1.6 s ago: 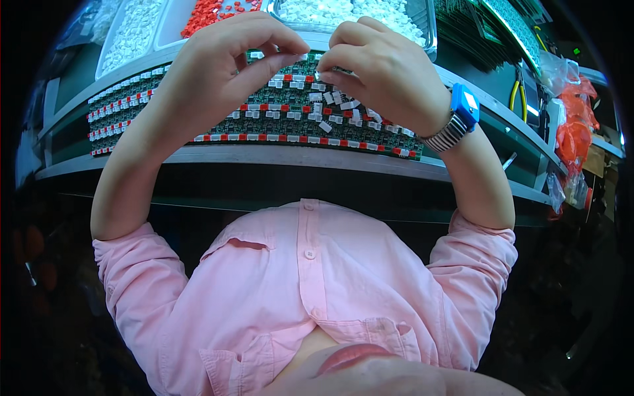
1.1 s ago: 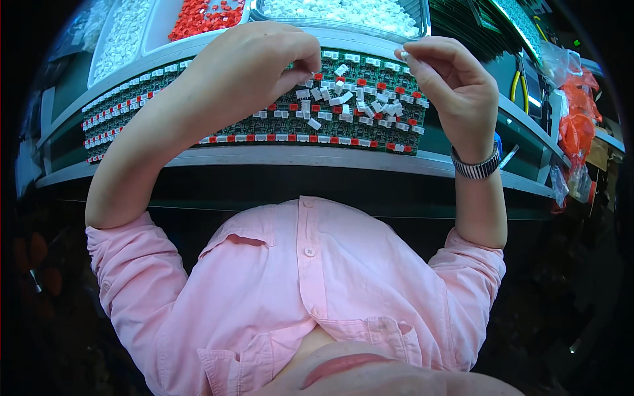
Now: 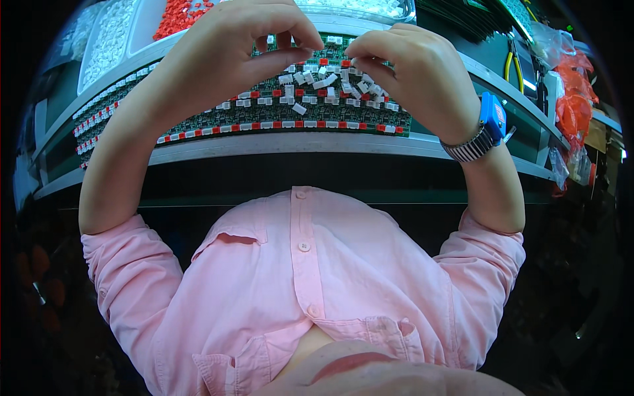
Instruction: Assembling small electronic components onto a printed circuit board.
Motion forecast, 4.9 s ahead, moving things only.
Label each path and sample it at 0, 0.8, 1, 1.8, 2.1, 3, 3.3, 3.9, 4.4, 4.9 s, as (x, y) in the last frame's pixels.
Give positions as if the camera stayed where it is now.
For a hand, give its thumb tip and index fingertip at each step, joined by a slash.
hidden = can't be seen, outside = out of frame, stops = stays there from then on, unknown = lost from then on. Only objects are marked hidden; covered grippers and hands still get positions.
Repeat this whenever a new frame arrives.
small white plastic connector: hidden (369, 64) (399, 57) (376, 57) (377, 65) hidden hidden hidden hidden hidden
small white plastic connector: hidden hidden hidden hidden hidden (385, 91) (401, 76) (411, 67) stops
left hand: (301, 54)/(313, 48) (306, 61)/(315, 56) (306, 61)/(312, 58) (272, 82)/(270, 78) (288, 74)/(287, 71) (326, 58)/(328, 55) (322, 62)/(324, 60) (317, 65)/(319, 62) unknown
right hand: (359, 62)/(353, 55) (375, 75)/(369, 58) (396, 67)/(390, 47) (390, 65)/(379, 53) (393, 63)/(382, 56) (386, 97)/(385, 90) (407, 86)/(405, 74) (414, 77)/(408, 63) (417, 74)/(409, 56) (418, 72)/(410, 56)

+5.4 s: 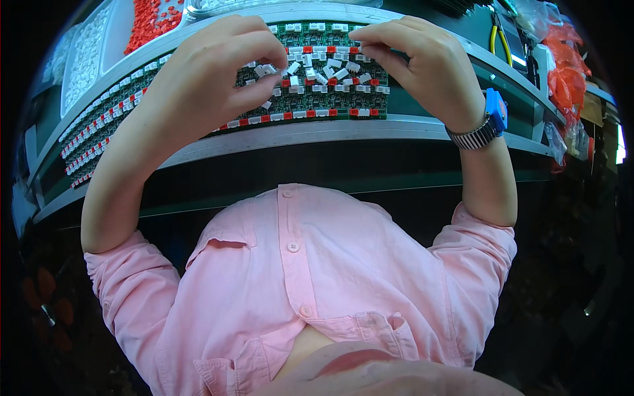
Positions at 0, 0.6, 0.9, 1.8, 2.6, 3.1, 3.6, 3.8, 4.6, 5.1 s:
small white plastic connector: hidden hidden (250, 73) (351, 52) (384, 49) (374, 48) hidden hidden hidden hidden
small white plastic connector: hidden hidden hidden hidden hidden hidden hidden hidden (368, 59) (400, 67)
left hand: (272, 72)/(273, 65) (201, 67)/(215, 48) (215, 86)/(227, 68) (207, 95)/(208, 95) (238, 81)/(242, 84) (232, 87)/(245, 74) (220, 70)/(230, 57) (224, 68)/(233, 57) (241, 93)/(244, 88) (291, 75)/(293, 74)
right hand: (368, 51)/(356, 38) (262, 74)/(257, 72) (265, 76)/(261, 67) (356, 63)/(347, 41) (389, 59)/(379, 40) (384, 52)/(371, 37) (279, 62)/(290, 63) (278, 63)/(286, 66) (373, 68)/(369, 53) (407, 80)/(398, 66)

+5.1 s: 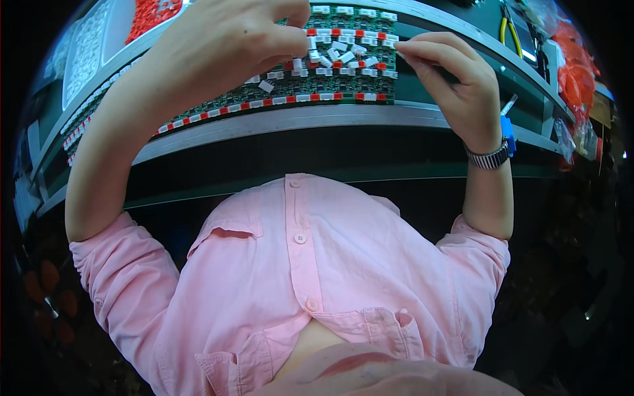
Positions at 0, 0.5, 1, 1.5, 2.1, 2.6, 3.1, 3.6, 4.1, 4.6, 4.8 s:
small white plastic connector: (398, 47) (369, 58) (376, 62) (381, 67) hidden hidden hidden hidden hidden hidden hidden
small white plastic connector: hidden hidden hidden hidden (281, 54) (394, 70) (382, 79) (364, 87) hidden hidden hidden
small white plastic connector: (266, 86) (266, 86) (266, 86) (266, 86) (266, 86) (266, 86) (266, 86) (305, 84) (345, 85) (383, 89) (395, 90)
left hand: (283, 58)/(284, 56) (269, 55)/(275, 45) (268, 58)/(275, 45) (270, 59)/(275, 46) (236, 66)/(252, 31) (257, 65)/(267, 55) (247, 73)/(255, 68) (226, 85)/(230, 81) (274, 82)/(280, 78) (340, 87)/(344, 85) (331, 89)/(343, 84)
right hand: (407, 60)/(396, 45) (384, 70)/(376, 58) (377, 67)/(377, 57) (387, 63)/(391, 56) (313, 65)/(301, 50) (390, 87)/(385, 62) (388, 96)/(382, 78) (374, 92)/(358, 72) (354, 89)/(344, 74) (387, 106)/(389, 90) (394, 106)/(398, 84)

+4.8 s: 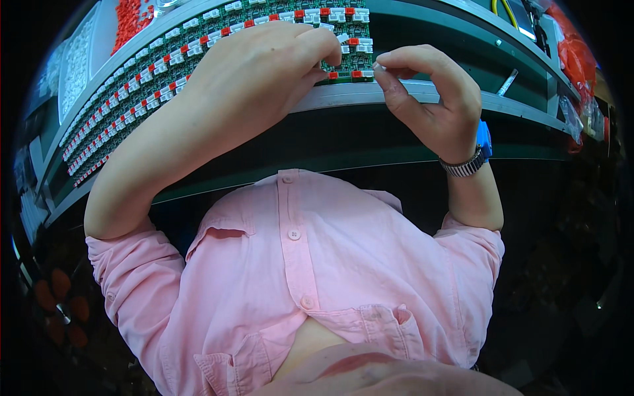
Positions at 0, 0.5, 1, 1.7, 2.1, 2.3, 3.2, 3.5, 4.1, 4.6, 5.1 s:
small white plastic connector: (379, 67) (377, 65) (358, 76) hidden hidden hidden hidden hidden hidden hidden hidden
small white plastic connector: hidden hidden hidden hidden hidden hidden (358, 32) (335, 31) (335, 30) (338, 32) hidden
left hand: (308, 72)/(320, 66) (331, 42)/(332, 36) (305, 42)/(305, 27) (312, 39)/(311, 37) (163, 12)/(165, 7) (84, 55)/(81, 53) (280, 39)/(282, 33) (265, 41)/(281, 29) (246, 48)/(269, 38) (250, 53)/(268, 45) (256, 47)/(270, 36)
right hand: (375, 83)/(376, 60) (377, 82)/(369, 59) (366, 82)/(353, 70) (378, 44)/(381, 35) (359, 42)/(356, 33) (364, 39)/(361, 32) (363, 45)/(353, 27) (359, 41)/(346, 29) (354, 43)/(342, 30) (358, 44)/(349, 33) (314, 39)/(284, 28)

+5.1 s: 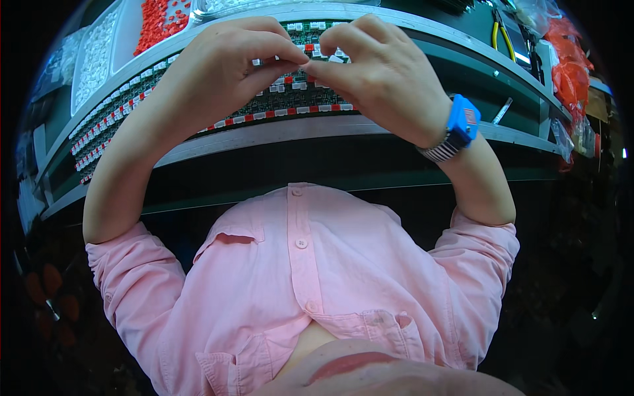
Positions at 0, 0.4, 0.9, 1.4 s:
left hand: (280, 71)/(296, 63) (289, 78)/(303, 70) (319, 62)/(325, 57) (271, 68)/(290, 51)
right hand: (334, 71)/(310, 57) (359, 71)/(360, 53) (396, 61)/(390, 38) (334, 75)/(324, 63)

